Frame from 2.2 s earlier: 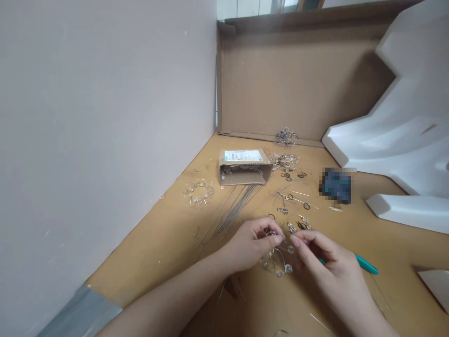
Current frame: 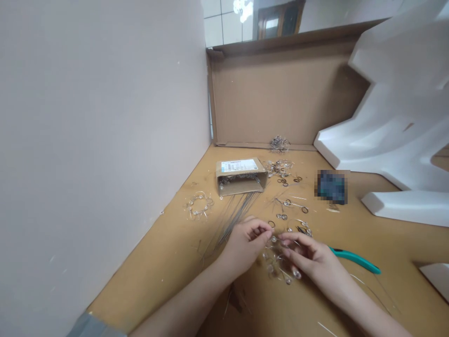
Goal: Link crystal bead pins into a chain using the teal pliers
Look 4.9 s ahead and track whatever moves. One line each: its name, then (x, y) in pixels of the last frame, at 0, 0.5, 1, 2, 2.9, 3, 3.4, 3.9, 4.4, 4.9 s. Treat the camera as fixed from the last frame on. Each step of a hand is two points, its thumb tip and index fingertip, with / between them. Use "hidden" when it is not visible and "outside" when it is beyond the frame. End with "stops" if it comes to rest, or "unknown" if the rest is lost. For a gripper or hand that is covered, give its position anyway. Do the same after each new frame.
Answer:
crystal bead and wire chain: (280, 258) (280, 258) (285, 254) (286, 253) (286, 247) (286, 248) (285, 246) (284, 246) (286, 251) (288, 255)
left hand: (273, 233)/(275, 236) (275, 235)/(281, 237) (278, 231)/(277, 239) (280, 239)/(277, 243) (278, 247)/(278, 247) (277, 249)/(278, 251) (278, 248)/(277, 255) (267, 223)/(268, 232) (276, 240)/(280, 245) (281, 243)/(287, 236)
right hand: (282, 248)/(278, 241) (283, 243)/(279, 239) (294, 242)/(289, 234) (292, 237)/(291, 237) (296, 230)/(292, 232) (295, 230)/(290, 232) (297, 231)/(285, 227) (295, 232)/(286, 228) (288, 245)/(282, 230) (288, 241)/(282, 235)

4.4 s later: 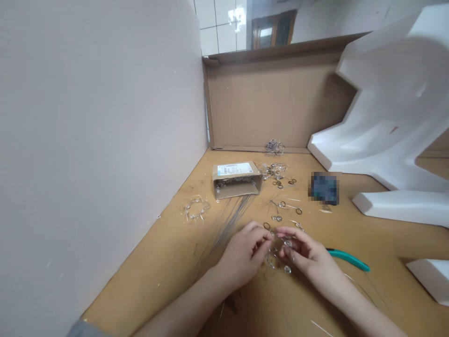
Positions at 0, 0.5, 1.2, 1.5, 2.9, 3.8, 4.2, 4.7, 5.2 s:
crystal bead and wire chain: (279, 252) (281, 255) (288, 252) (289, 251) (273, 238) (277, 241) (282, 240) (282, 251) (282, 255)
left hand: (270, 241)/(274, 246) (274, 244)/(280, 237) (282, 255)/(284, 245) (283, 259)/(282, 262) (262, 227)/(260, 236) (264, 224)/(264, 224) (273, 237)/(273, 232) (274, 240)/(277, 238) (272, 233)/(276, 238)
right hand: (281, 245)/(276, 231) (281, 242)/(276, 236) (287, 233)/(282, 233) (290, 230)/(283, 228) (291, 232)/(286, 222) (289, 234)/(279, 234) (287, 234)/(280, 229) (290, 234)/(282, 228) (285, 236)/(282, 244)

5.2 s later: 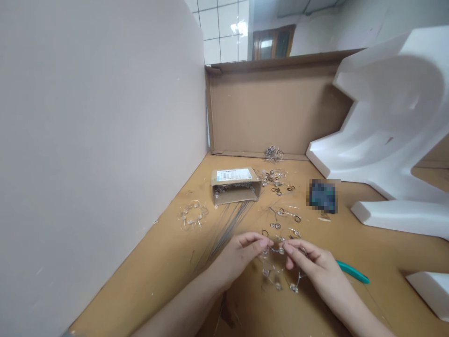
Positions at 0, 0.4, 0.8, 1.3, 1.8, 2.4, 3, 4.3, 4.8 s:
left hand: (270, 242)/(274, 247) (267, 238)/(273, 238) (271, 249)/(271, 241) (274, 248)/(273, 242) (273, 247)/(269, 243) (270, 242)/(265, 247) (271, 241)/(264, 245) (270, 241)/(283, 264) (280, 276)/(275, 257)
right hand: (283, 245)/(280, 254) (288, 242)/(283, 248) (285, 244)/(283, 246) (277, 253)/(271, 258) (284, 247)/(275, 241) (281, 253)/(275, 242) unknown

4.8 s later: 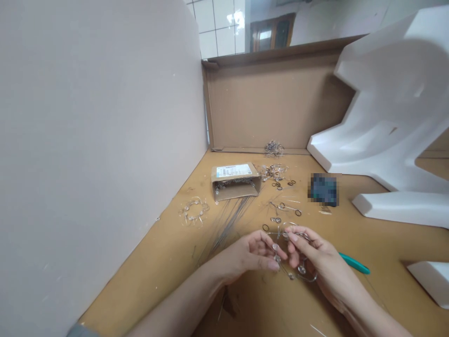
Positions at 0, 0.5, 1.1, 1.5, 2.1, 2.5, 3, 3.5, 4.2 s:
crystal bead and wire chain: (289, 256) (280, 249) (271, 247) (270, 249) (266, 253) (255, 275) (259, 292) (274, 244) (274, 249)
left hand: (281, 268)/(276, 249) (270, 240)/(270, 232) (263, 228)/(258, 231) (263, 228)/(259, 233) (260, 225)/(257, 229) (266, 238)/(263, 239) (276, 255)/(273, 251) (253, 217)/(256, 221) (262, 228)/(259, 230)
right hand: (290, 232)/(285, 232) (288, 235)/(284, 228) (288, 234)/(283, 226) (285, 235)/(286, 238) (281, 243)/(294, 262) (270, 285)/(277, 309) (268, 267)/(267, 255) (286, 237)/(286, 233) (286, 238)/(285, 241)

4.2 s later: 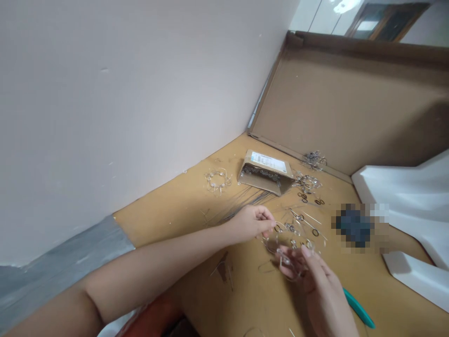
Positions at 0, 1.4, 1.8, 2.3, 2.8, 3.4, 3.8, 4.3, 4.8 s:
crystal bead and wire chain: (282, 249) (278, 259) (278, 257) (279, 256) (279, 255) (279, 253) (278, 252) (281, 247) (281, 243)
left hand: (279, 225)/(273, 226) (280, 230)/(280, 234) (280, 229)/(279, 234) (279, 227)/(277, 235) (279, 226)/(278, 234) (279, 224)/(277, 232) (276, 222)/(276, 231) (274, 220)/(274, 228) (272, 218)/(271, 225)
right hand: (300, 246)/(294, 248) (290, 250)/(288, 246) (291, 251)/(290, 248) (292, 250)/(291, 248) (293, 250)/(293, 246) (298, 250)/(295, 243) (301, 249)/(296, 242) (310, 248)/(302, 235) (305, 252)/(307, 229)

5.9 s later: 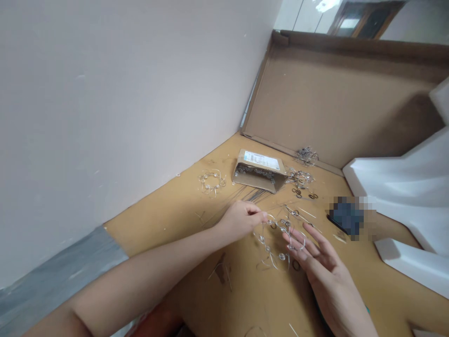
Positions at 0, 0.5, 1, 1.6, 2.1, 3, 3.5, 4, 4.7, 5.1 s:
right hand: (302, 244)/(304, 225) (302, 245)/(305, 226) (302, 246)/(304, 225) (297, 243)/(293, 228) (303, 240)/(296, 230) (287, 255)/(296, 223) (287, 252)/(294, 223) (289, 249)/(295, 223) (290, 251)/(293, 224) (286, 257)/(291, 223)

